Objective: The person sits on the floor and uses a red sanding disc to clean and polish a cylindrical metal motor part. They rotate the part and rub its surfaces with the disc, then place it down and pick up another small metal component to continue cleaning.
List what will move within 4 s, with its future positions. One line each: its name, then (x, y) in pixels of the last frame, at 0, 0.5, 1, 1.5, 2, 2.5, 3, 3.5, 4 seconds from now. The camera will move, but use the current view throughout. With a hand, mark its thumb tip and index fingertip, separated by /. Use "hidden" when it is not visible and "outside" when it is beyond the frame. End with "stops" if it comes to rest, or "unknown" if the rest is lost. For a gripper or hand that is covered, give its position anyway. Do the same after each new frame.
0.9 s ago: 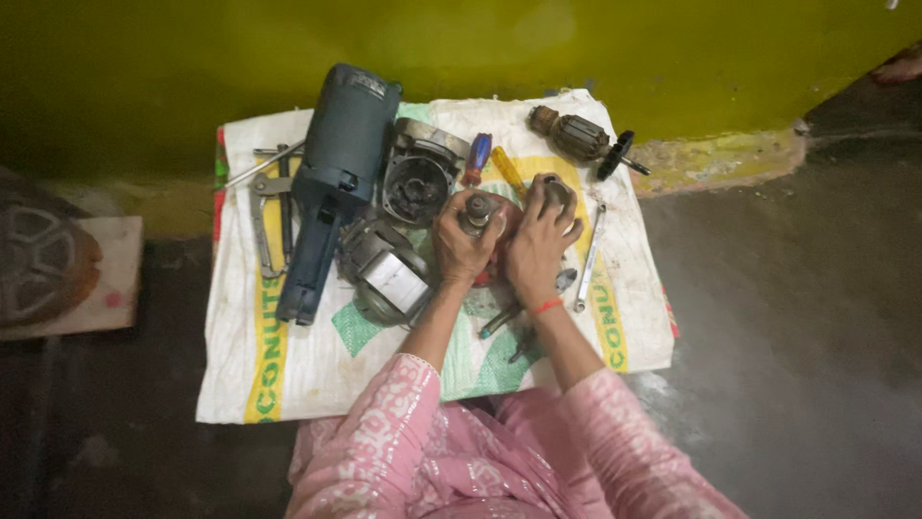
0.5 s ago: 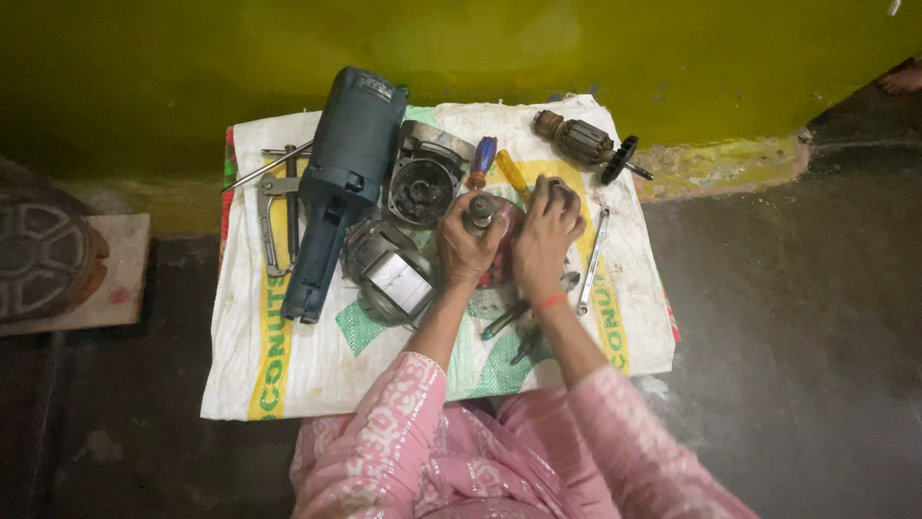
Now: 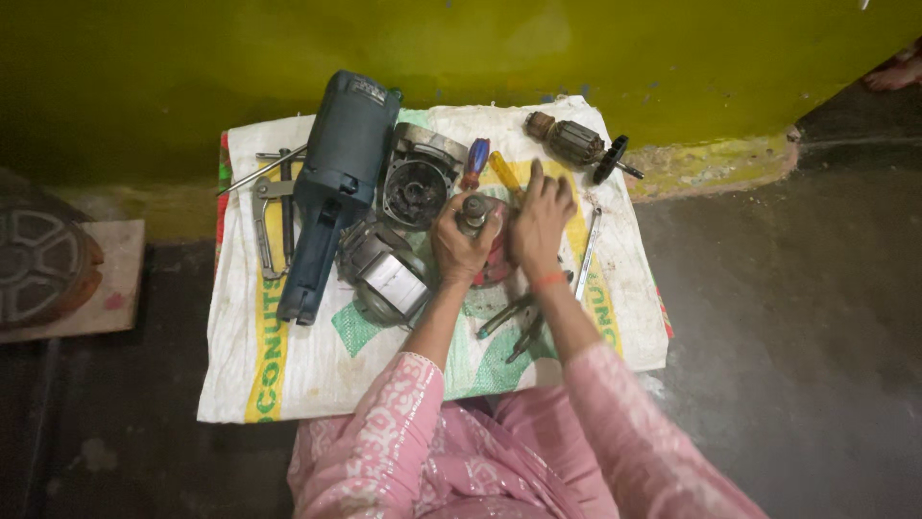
small dark cylindrical metal part: hidden hidden hidden hidden (541, 260) (559, 249) (539, 221) (549, 223) hidden
left hand: (498, 213)/(480, 198) (500, 213)/(483, 198) (500, 213)/(485, 198) (497, 213)/(477, 198) (508, 254)/(462, 194) (500, 251)/(460, 164) (511, 221)/(478, 200) (505, 210)/(486, 197) (502, 215)/(487, 201)
right hand: (513, 203)/(539, 160) (520, 186)/(543, 140) (527, 184)/(546, 134) (527, 245)/(557, 215) (529, 253)/(553, 227) (547, 242)/(567, 224) (523, 213)/(531, 210) (537, 211)/(539, 207) (514, 217)/(528, 185)

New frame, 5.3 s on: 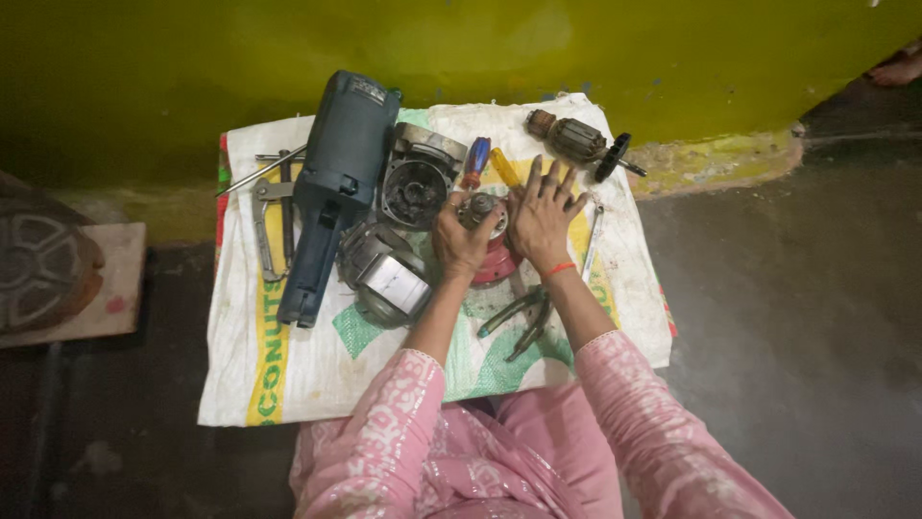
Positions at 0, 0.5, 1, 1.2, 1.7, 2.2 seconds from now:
right hand: (509, 193)/(545, 159) (509, 198)/(543, 167) (513, 205)/(548, 170) (513, 208)/(543, 171) (504, 197)/(527, 156) (499, 192)/(522, 149)

